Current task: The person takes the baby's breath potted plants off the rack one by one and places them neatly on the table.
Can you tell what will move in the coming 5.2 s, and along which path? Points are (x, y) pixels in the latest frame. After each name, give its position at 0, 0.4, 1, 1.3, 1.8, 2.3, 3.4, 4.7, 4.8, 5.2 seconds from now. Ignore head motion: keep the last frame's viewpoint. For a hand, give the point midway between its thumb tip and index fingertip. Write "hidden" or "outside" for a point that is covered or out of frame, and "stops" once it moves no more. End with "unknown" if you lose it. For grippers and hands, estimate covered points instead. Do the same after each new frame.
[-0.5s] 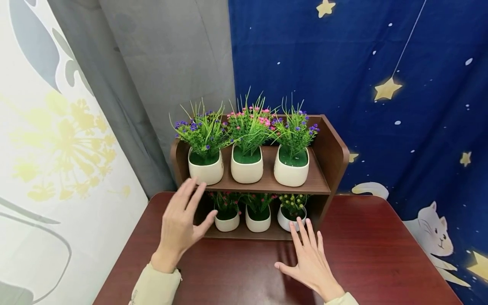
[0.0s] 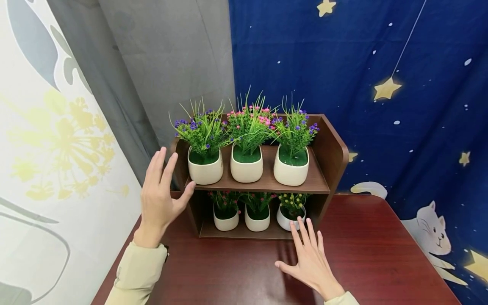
left hand: (179, 168) (171, 155) (174, 151) (174, 152) stops
right hand: (280, 243) (279, 243) (280, 243) (280, 244) (275, 241) (267, 238) (213, 183) (202, 163) (202, 164) (203, 167)

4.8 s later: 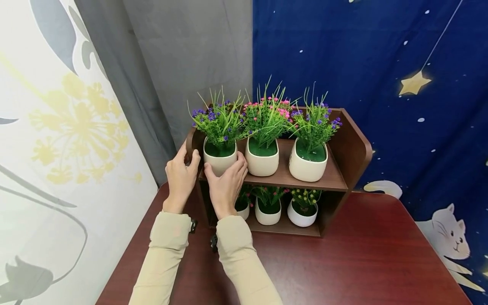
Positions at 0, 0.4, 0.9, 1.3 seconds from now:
purple-flowered plant in white pot: (220, 144) (220, 146) (224, 152) (255, 150)
right hand: (218, 157) (218, 160) (225, 169) (258, 175)

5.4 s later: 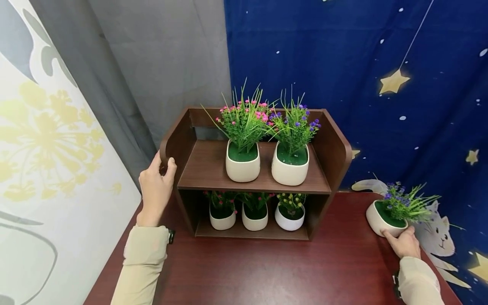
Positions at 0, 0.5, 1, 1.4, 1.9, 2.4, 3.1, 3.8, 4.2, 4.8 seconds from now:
pink-flowered plant in white pot: (243, 146) (243, 146) (243, 146) (243, 146) (243, 145) (243, 145) (244, 155) (253, 181) (272, 205) (318, 239)
right hand: (394, 230) (385, 231) (317, 227) (249, 187) (239, 160) (239, 159) (240, 174) (251, 209) (272, 231) (316, 267)

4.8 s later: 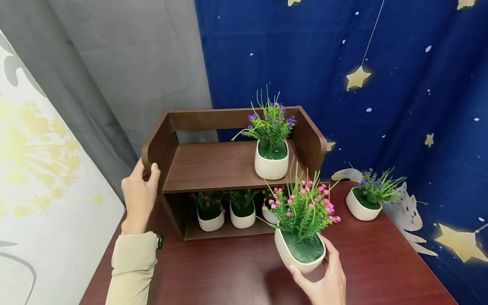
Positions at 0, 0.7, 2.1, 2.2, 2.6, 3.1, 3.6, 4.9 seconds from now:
pink-flowered plant in white pot: (302, 226) (349, 227) (341, 204) (341, 204) (339, 202) (337, 199) stops
right hand: (302, 253) (347, 249) (343, 218) (343, 217) (340, 215) (341, 215) (353, 232) (277, 175)

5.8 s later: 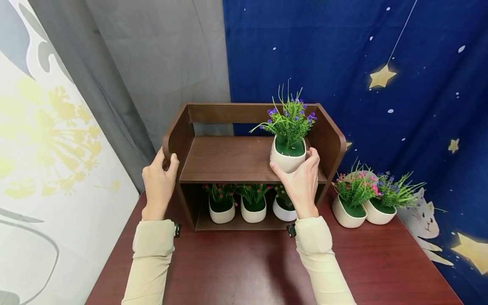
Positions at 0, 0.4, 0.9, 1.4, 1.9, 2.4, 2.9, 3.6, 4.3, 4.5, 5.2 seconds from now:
purple-flowered plant in white pot: (290, 140) (289, 139) (291, 142) (301, 152) (314, 172) (339, 194) (366, 213) (362, 218) (345, 214) (341, 213) (334, 214)
right hand: (287, 155) (285, 154) (287, 156) (295, 169) (310, 191) (335, 215) (359, 234) (359, 234) (343, 229) (340, 228) (334, 226)

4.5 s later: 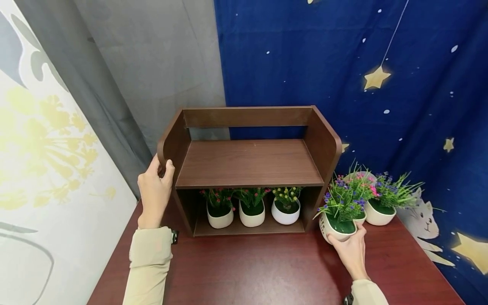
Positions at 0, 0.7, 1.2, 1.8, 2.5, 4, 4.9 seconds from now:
purple-flowered plant in white pot: (340, 215) (333, 216) (332, 213) (329, 210) stops
right hand: (339, 230) (333, 229) (331, 225) (328, 219) (325, 214) (285, 236) (226, 229)

